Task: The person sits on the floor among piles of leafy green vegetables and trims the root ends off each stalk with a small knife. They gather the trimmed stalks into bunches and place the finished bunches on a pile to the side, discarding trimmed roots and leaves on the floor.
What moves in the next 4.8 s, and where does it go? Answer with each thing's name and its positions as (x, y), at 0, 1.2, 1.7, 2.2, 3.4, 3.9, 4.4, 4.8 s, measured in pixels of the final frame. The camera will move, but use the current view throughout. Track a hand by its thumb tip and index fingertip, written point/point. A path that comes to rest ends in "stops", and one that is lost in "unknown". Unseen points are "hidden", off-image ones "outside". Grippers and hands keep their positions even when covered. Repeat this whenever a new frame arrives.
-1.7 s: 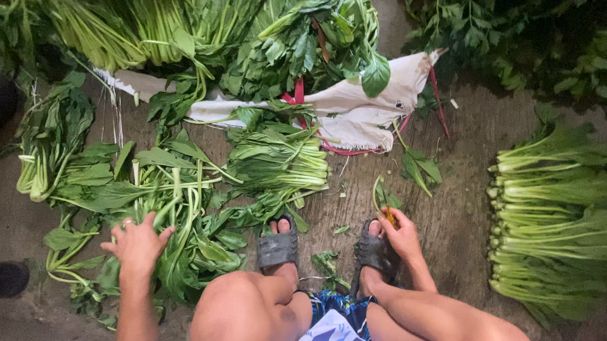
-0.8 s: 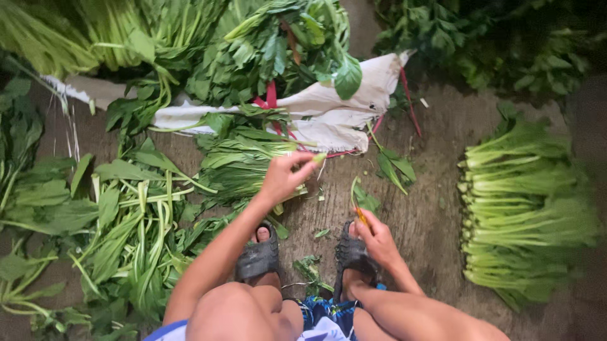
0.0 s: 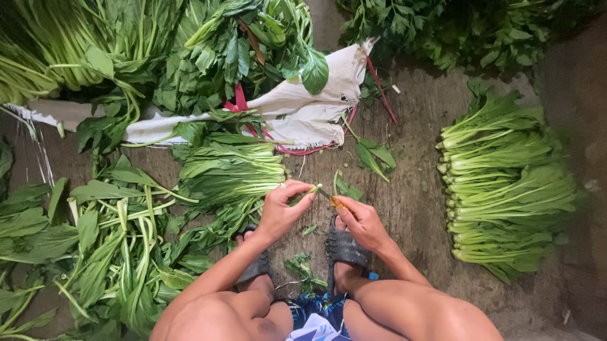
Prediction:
small knife with yellow handle: (332, 199) (369, 203) (355, 205) (335, 205) (345, 203) (381, 192) (383, 194) (371, 200)
bunch of trimmed leafy greens: (303, 195) (346, 210) (343, 214) hidden (329, 217) (347, 211) (351, 221) (346, 223)
leafy green stalk: hidden (253, 174) (265, 174) (309, 200) (320, 215) hidden hidden hidden
left hand: (312, 197)/(312, 188) (281, 179)/(277, 158) (272, 180)/(270, 169) (313, 205)/(311, 191) (317, 209)/(321, 203) (311, 242)/(310, 235) (265, 182)/(270, 158) (250, 168)/(241, 155)
right hand: (340, 210)/(334, 199) (348, 210)/(355, 208) (337, 218)/(343, 209) (328, 212)/(341, 209) (325, 218)/(326, 211) (352, 205)/(362, 204) (358, 205)/(368, 205) (348, 215)/(356, 213)

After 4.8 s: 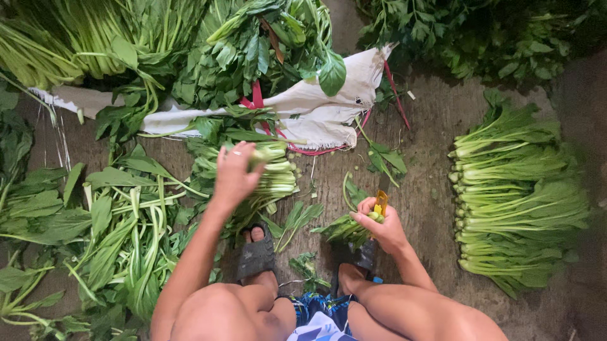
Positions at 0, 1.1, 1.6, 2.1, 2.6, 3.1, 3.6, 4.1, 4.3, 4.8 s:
small knife with yellow handle: (380, 204) (340, 213) (340, 216) (365, 203) (353, 208) (373, 207) (337, 217) (337, 221) (340, 217) (348, 204)
bunch of trimmed leafy greens: (354, 225) (350, 225) (351, 225) (361, 217) (343, 218) (366, 214) (346, 227) (347, 230) (348, 226) (339, 216)
handful of leafy green stalks: (256, 157) (311, 204) (313, 210) (316, 205) (310, 209) (304, 198) (315, 209) (317, 215) (315, 214) (332, 213)
left hand: (262, 164)/(254, 151) (320, 214)/(321, 204) (320, 218)/(325, 216) (322, 215)/(325, 204) (318, 210)/(320, 203) (312, 207)/(304, 192) (320, 220)/(316, 209) (322, 226)/(313, 214) (322, 224)/(312, 215) (324, 210)/(337, 196)
right hand: (356, 218)/(365, 216) (336, 221)/(345, 216) (341, 224)/(346, 212) (341, 221)/(349, 218) (337, 219)/(339, 210) (351, 222)/(357, 216) (335, 229)/(338, 215) (338, 232)/(341, 219) (339, 227)/(342, 216) (326, 223)/(328, 214)

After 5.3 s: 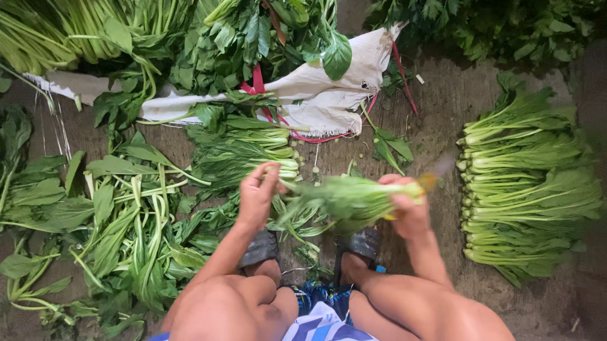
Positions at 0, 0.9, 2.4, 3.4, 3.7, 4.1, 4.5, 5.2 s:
small knife with yellow handle: (427, 182) (396, 190) (358, 197) (463, 168) (516, 171) (387, 197) (335, 203) (351, 192)
bunch of trimmed leafy greens: (365, 199) (382, 204) (362, 207) (385, 182) (418, 172) (385, 193) (344, 215) (351, 202)
handful of leafy green stalks: (266, 174) (267, 185) (302, 205) (284, 199) (274, 205) (294, 192) (300, 197) (304, 200)
left hand: (277, 171)/(282, 168) (283, 190)/(279, 176) (315, 220)/(312, 208) (291, 203)/(291, 199) (221, 179)/(249, 182) (303, 199)/(296, 186) (310, 203)/(306, 189) (309, 207)/(304, 193)
right hand: (397, 199)/(394, 190) (369, 203)/(372, 195) (347, 210)/(351, 194) (431, 172)/(432, 162) (494, 158)/(491, 155) (368, 209)/(375, 185) (332, 222)/(334, 201) (340, 214)/(343, 194)

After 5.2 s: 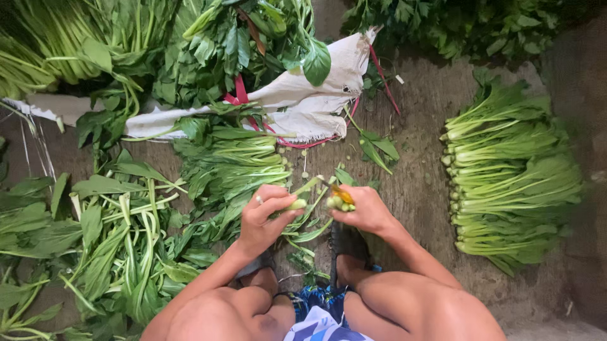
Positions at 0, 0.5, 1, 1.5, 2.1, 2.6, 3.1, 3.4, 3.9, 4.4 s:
small knife with yellow handle: (340, 193) (337, 191) (364, 187) (477, 190) (518, 235) (465, 243) (475, 247) (458, 210) (347, 183) (345, 191)
bunch of trimmed leafy greens: (339, 204) (326, 225) (330, 231) (455, 211) outside (547, 248) (525, 248) (506, 247) stops
bunch of trimmed leafy greens: hidden hidden hidden hidden hidden hidden hidden (251, 152) (243, 144) (286, 180)
handful of leafy green stalks: (293, 205) (316, 203) hidden hidden hidden hidden hidden hidden hidden hidden
left hand: (299, 212)/(293, 198) (311, 199)/(322, 188) (305, 214)/(310, 220) (286, 217)/(281, 215) (286, 228)/(281, 221) (281, 231)/(282, 225) (299, 209)/(297, 200) (275, 158)/(272, 138) (233, 146)/(228, 132) (294, 184)/(287, 169)
right hand: (331, 216)/(333, 197) (317, 229)/(312, 202) (348, 233)/(333, 208) (444, 212)/(431, 186) (532, 236)/(527, 223) (479, 247)/(470, 221) (451, 246)/(486, 220) (444, 202)/(459, 193) (342, 192)/(341, 183) (348, 190)/(343, 198)

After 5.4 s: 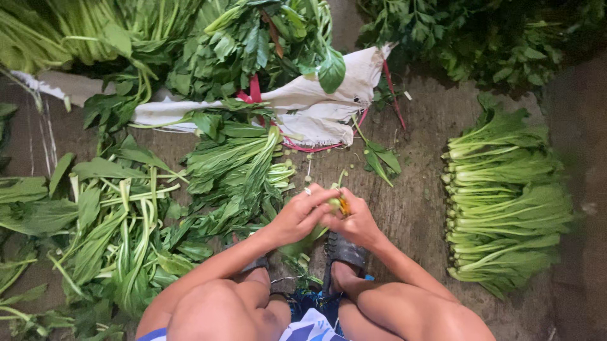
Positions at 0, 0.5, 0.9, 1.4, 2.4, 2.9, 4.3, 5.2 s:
small knife with yellow handle: (343, 205) (381, 186) (357, 205) (338, 210) (346, 213) (456, 179) (340, 204) (357, 199)
bunch of trimmed leafy greens: (324, 212) (354, 220) (348, 221) (344, 217) (339, 218) (385, 206) (340, 214) (339, 214)
leafy green stalk: (258, 156) (266, 145) (277, 152) (319, 202) (331, 217) hidden hidden hidden
left hand: (328, 209)/(340, 192) (280, 161)/(265, 146) (287, 158)/(282, 145) (329, 216)/(321, 198) (322, 219)/(319, 217) (239, 193)/(224, 200) (323, 201)/(324, 193) (326, 208)/(328, 186)
right hand: (330, 213)/(331, 206) (359, 204)/(362, 199) (338, 209)/(347, 213) (333, 215)/(344, 209) (333, 226)/(337, 215) (440, 191)/(430, 183) (326, 217)/(337, 208) (333, 212)/(336, 209)

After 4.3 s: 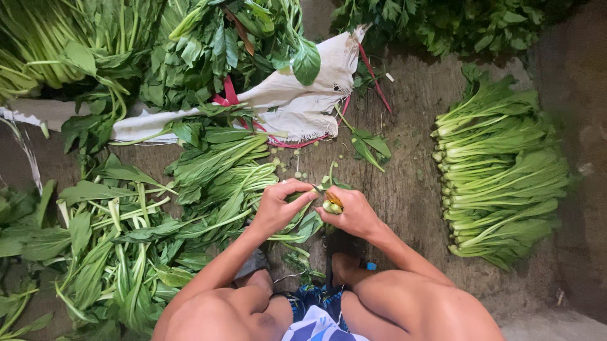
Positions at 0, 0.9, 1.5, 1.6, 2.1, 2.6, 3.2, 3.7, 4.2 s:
small knife with yellow handle: (331, 197) (348, 190) (347, 196) (339, 200) (319, 198) (324, 195) (340, 194) (338, 215) (397, 190)
bunch of trimmed leafy greens: (332, 207) (332, 207) (338, 203) (332, 205) (324, 209) (327, 202) (322, 204) (323, 227) (355, 210)
handful of leafy green stalks: hidden (245, 180) (257, 171) (258, 185) (296, 194) (300, 197) (289, 209) (312, 202) hidden
left hand: (313, 197)/(313, 189) (318, 203)/(317, 181) (263, 173)/(252, 164) (275, 185)/(262, 173) (302, 199)/(294, 185) (301, 204)/(297, 190) (267, 177)/(272, 175) (317, 190)/(319, 200) (278, 171)/(277, 171)
right hand: (319, 212)/(328, 202) (326, 206)/(328, 203) (325, 210)/(328, 201) (318, 212)/(322, 203) (312, 209)/(315, 197) (316, 204)/(321, 194) (313, 211)/(318, 203) (321, 241)/(318, 231) (364, 217)/(367, 199)

